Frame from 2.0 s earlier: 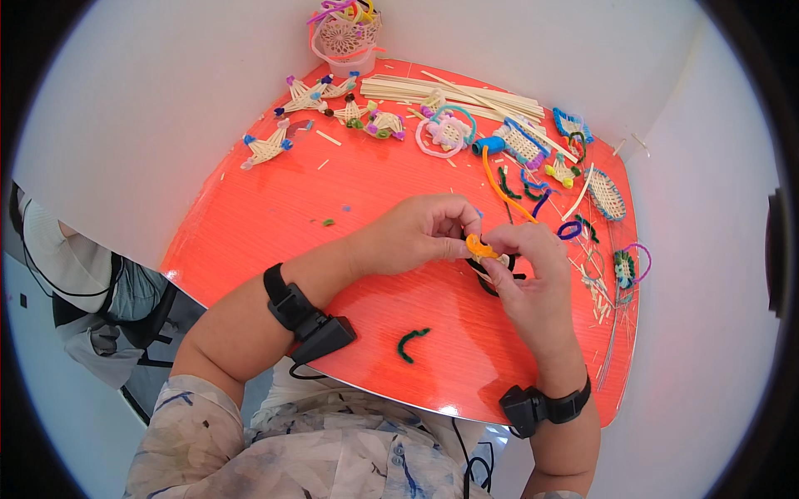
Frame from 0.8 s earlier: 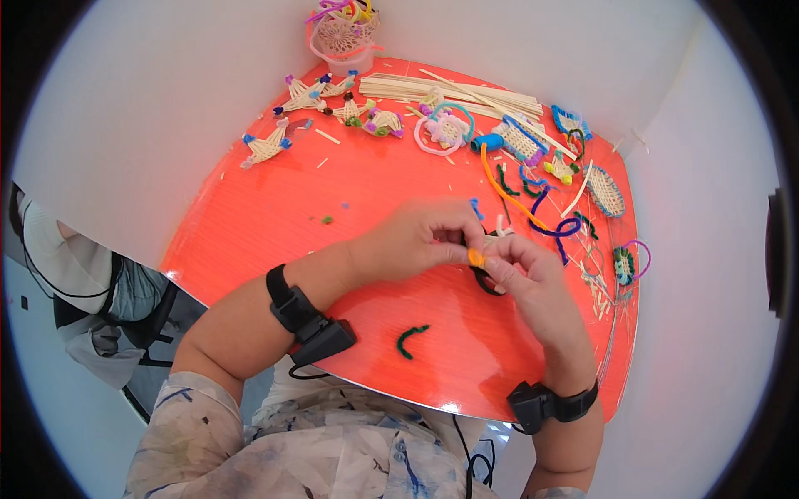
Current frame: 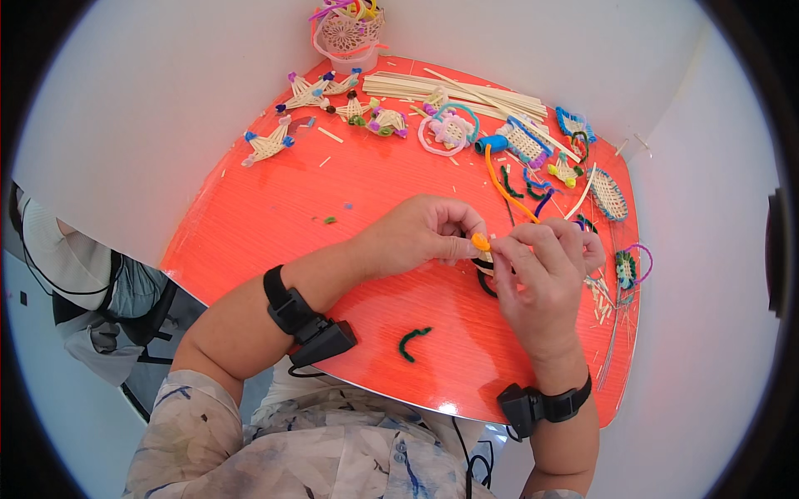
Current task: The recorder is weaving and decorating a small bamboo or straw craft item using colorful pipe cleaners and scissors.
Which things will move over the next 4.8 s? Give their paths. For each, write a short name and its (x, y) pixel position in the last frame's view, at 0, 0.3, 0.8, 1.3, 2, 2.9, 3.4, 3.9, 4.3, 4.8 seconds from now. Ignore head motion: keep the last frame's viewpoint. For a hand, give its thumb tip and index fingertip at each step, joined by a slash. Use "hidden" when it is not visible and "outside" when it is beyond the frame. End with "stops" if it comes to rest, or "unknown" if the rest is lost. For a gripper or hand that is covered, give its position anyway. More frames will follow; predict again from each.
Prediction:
woven straw star ornament with colored tips: (484, 259) (491, 236) (486, 238) (489, 258) (489, 253) (488, 247) (484, 272) (501, 245) (495, 224) (490, 219)
black pipe cleaner: (482, 264) (485, 259) (489, 249) (487, 253) (484, 257) (484, 258) (484, 270) (489, 245) (493, 225) (481, 199)
short orange pipe cleaner: (481, 242) (483, 255) (479, 233) (485, 253) (483, 235) (486, 241) (482, 245) (481, 295) (482, 205) (471, 180)
left hand: (478, 251)/(481, 244) (474, 258)/(480, 250) (470, 240)/(474, 232) (473, 261)/(478, 250) (473, 239)/(477, 231) (471, 253)/(480, 241) (473, 255)/(480, 246) (468, 282)/(479, 280) (465, 218)/(468, 208) (464, 191)/(472, 198)
right hand: (502, 256)/(506, 246) (498, 266)/(500, 258) (496, 259)/(500, 237) (502, 259)/(506, 254) (505, 257)/(505, 238) (495, 268)/(502, 248) (504, 262)/(505, 247) (501, 285)/(501, 285) (526, 245)/(554, 201) (495, 249)/(505, 216)

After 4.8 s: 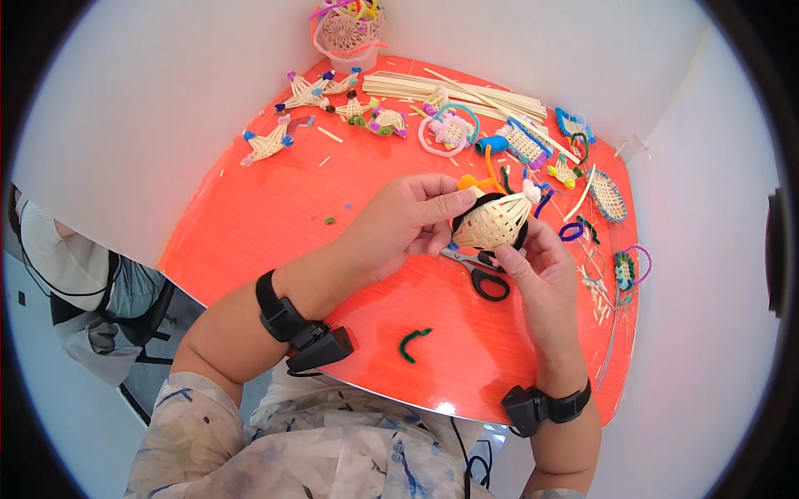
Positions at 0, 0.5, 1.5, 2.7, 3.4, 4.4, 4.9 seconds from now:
woven straw star ornament with colored tips: (491, 221) (494, 233) (487, 237) (491, 234) stops
black pipe cleaner: (482, 201) (508, 255) (504, 257) (505, 254) (512, 259) (503, 249) (513, 257)
left hand: (465, 193)/(473, 199) (476, 212)/(487, 206) (468, 205)/(495, 217) (469, 209)/(492, 207) (476, 220)/(492, 208) (469, 208)/(492, 207) (480, 236)/(489, 209)
right hand: (495, 251)/(506, 217) (528, 237)/(520, 231) (529, 241)/(536, 227) (508, 258)/(522, 230) (547, 227)/(539, 232) (534, 254)/(542, 249) (532, 239)/(518, 245)

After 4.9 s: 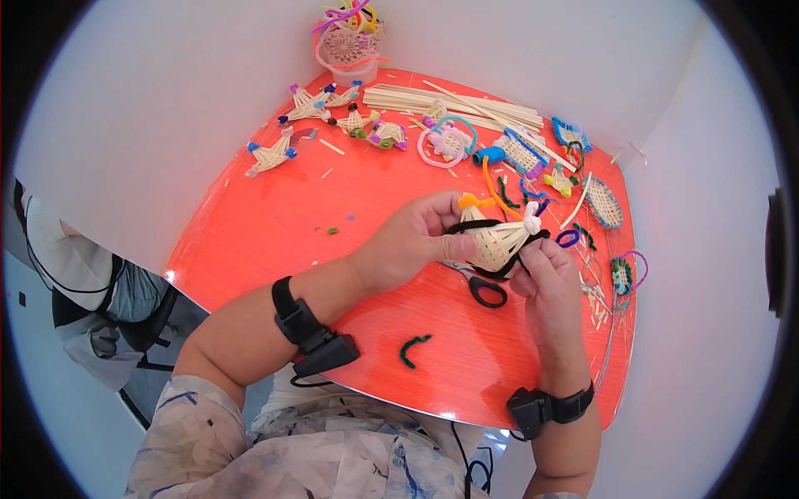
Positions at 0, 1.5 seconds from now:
woven straw star ornament with colored tips: (491, 242) (460, 178)
black pipe cleaner: (509, 263) (458, 247)
short orange pipe cleaner: (471, 201) (417, 168)
left hand: (477, 244)/(485, 218) (425, 169)/(450, 167)
right hand: (528, 246)/(514, 252) (540, 241)/(535, 255)

